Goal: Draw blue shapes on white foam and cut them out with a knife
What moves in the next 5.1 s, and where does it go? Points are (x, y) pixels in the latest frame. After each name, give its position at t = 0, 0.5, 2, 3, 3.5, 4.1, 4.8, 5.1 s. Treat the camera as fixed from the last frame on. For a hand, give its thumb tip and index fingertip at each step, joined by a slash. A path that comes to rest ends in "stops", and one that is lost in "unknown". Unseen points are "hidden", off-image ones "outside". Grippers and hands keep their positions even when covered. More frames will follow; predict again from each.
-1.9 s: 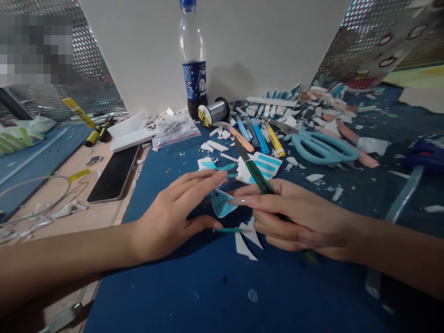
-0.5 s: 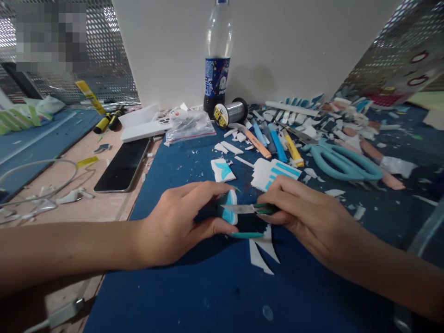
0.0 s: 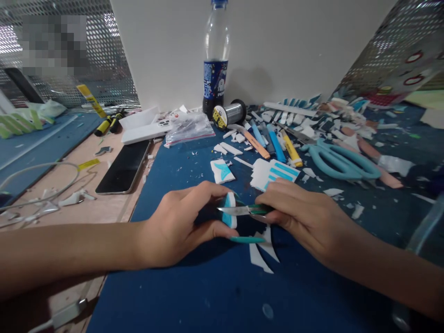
green utility knife: (255, 210) (255, 210) (255, 208) (254, 205) (255, 202) (255, 202) (256, 203) (260, 198)
left hand: (248, 231)/(230, 200) (247, 234)/(227, 205) (250, 240)/(227, 205) (240, 223)/(236, 203) (233, 214)/(218, 206) (226, 209)/(221, 209) (217, 208)/(233, 208) (217, 206)/(228, 202)
right hand: (263, 208)/(260, 217) (262, 209)/(261, 218) (264, 208)/(263, 217) (263, 207)/(259, 214) (263, 202)/(260, 212) (263, 203)/(261, 212) (265, 203)/(258, 213) (273, 198)/(263, 211)

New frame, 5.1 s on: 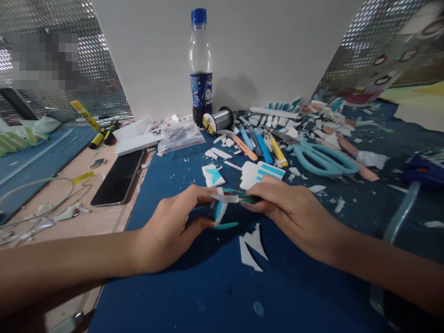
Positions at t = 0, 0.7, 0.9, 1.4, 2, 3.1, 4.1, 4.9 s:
green utility knife: (245, 199) (238, 213) (250, 208) (265, 193) (265, 189) (246, 202) (270, 180) (261, 184)
blue triangular foam piece: (220, 210) (223, 228) (225, 219) (242, 205) (236, 197) (220, 212) (229, 197) (228, 193)
left hand: (206, 209)/(216, 205) (231, 233)/(231, 196) (231, 232)/(224, 201) (196, 174)/(184, 190) (225, 234)/(237, 187) (230, 234)/(223, 189) (220, 225)/(223, 165) (200, 172)/(193, 186)
right hand: (253, 198)/(250, 211) (229, 217)/(234, 225) (233, 209)/(234, 220) (250, 197)/(252, 210) (249, 196)/(246, 210) (230, 216)/(219, 208) (241, 200)/(230, 193) (243, 192)/(229, 194)

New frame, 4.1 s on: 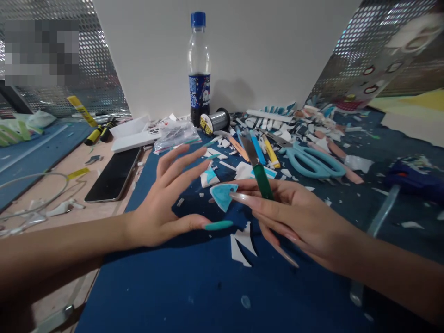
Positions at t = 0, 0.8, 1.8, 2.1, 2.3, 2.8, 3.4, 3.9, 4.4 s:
green utility knife: (262, 179) (253, 183) (257, 181) (256, 180) (256, 180) (256, 180) (249, 192) (262, 181) (243, 197)
blue triangular foam piece: (223, 195) (222, 191) (225, 188) (224, 188) (224, 188) (223, 188) (214, 201) (203, 194) (204, 194)
left hand: (213, 221)/(217, 164) (196, 170)/(188, 184) (196, 175)/(196, 154) (189, 169)/(195, 162) (191, 171)/(191, 177) (190, 171)/(193, 170) (216, 229)/(226, 181) (211, 214)/(210, 182) (213, 214)/(222, 177)
right hand: (233, 198)/(223, 191) (236, 190)/(223, 192) (238, 187)/(225, 186) (238, 189)/(227, 189) (237, 187)/(228, 188) (237, 188)/(228, 188) (225, 203)/(211, 203) (253, 174)/(244, 196) (241, 198)/(239, 228)

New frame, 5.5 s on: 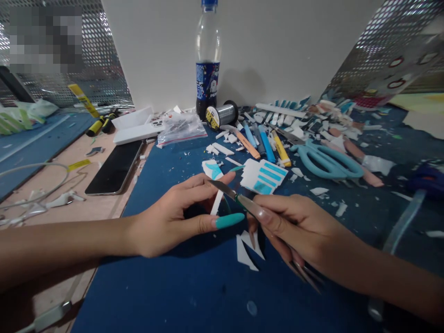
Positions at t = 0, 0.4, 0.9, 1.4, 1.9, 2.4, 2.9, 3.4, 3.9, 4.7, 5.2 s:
green utility knife: (250, 205) (246, 206) (245, 209) (243, 212) (242, 217) (244, 210) (243, 211) (240, 219) (245, 211) (237, 222) (242, 218)
blue triangular foam piece: (217, 203) (218, 203) (218, 209) (221, 213) (221, 215) (218, 209) (218, 212) (220, 218) (219, 211) (222, 214) (219, 207)
left hand: (226, 222)/(242, 192) (226, 223)/(244, 192) (226, 227)/(248, 194) (227, 233)/(241, 215) (229, 231)/(246, 202) (231, 225)/(239, 199) (225, 230)/(234, 216) (229, 236)/(248, 194) (231, 230)/(247, 202) (228, 235)/(248, 190) (231, 227)/(242, 189)
right hand: (249, 207)/(255, 237) (245, 208)/(263, 239) (241, 211)/(256, 241) (241, 214)/(262, 245) (240, 219)/(262, 249) (241, 213)/(262, 242) (239, 215)/(263, 245) (236, 221)/(260, 252) (242, 213)/(262, 245) (235, 223)/(255, 260) (238, 222)/(259, 252)

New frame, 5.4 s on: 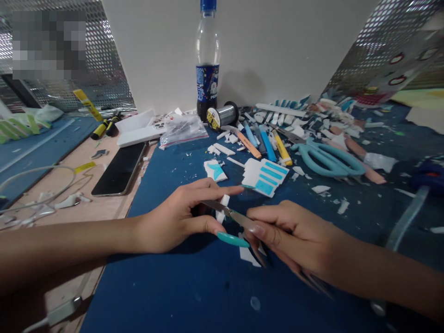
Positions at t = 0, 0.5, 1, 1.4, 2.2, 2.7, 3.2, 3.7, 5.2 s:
green utility knife: (241, 218) (238, 220) (252, 192) (251, 193) (246, 206) (256, 187) (264, 186) (256, 176) (261, 186)
blue triangular foam piece: (222, 210) (223, 211) (225, 200) (231, 209) (238, 236) (243, 206) (245, 207) stops
white foam piece with blue fishtail shape: (215, 170) (215, 170) (215, 170) (215, 170) (215, 170) (215, 170) (215, 170) (215, 170) (225, 199)
left hand: (233, 229)/(247, 189) (234, 231)/(244, 194) (225, 208)/(236, 186) (231, 209)/(223, 221) (228, 222)/(214, 237) (201, 185)/(199, 199) (223, 220)/(227, 200) (217, 194)/(206, 150) (224, 221)/(227, 173)
right hand: (237, 221)/(259, 256) (234, 221)/(252, 258) (244, 196)/(243, 220) (241, 201)/(236, 219) (229, 218)/(250, 235) (243, 191)/(265, 215) (240, 189)/(261, 205) (250, 183)/(253, 193) (260, 192)/(253, 200)

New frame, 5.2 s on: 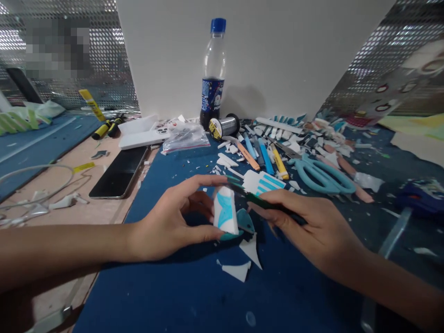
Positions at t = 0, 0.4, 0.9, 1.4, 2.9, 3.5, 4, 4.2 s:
green utility knife: (260, 200) (253, 201) (253, 203) (258, 212) hidden (246, 218) (251, 217) (252, 217)
white foam piece with blue fishtail shape: (225, 211) (225, 213) (226, 214) (226, 225) (227, 247) (226, 209) stops
left hand: (222, 232)/(228, 185) (225, 235)/(225, 185) (225, 236)/(231, 189) (224, 247)/(241, 200) (224, 259)/(240, 233) (225, 233)/(227, 198) (222, 230)/(221, 203) (223, 231)/(217, 206)
right hand: (258, 206)/(251, 212) (257, 203)/(247, 211) (259, 201)/(248, 210) (261, 207)/(248, 214) (261, 216)/(241, 228) (252, 212)/(242, 214) (258, 209)/(251, 217) (258, 208)/(249, 216)

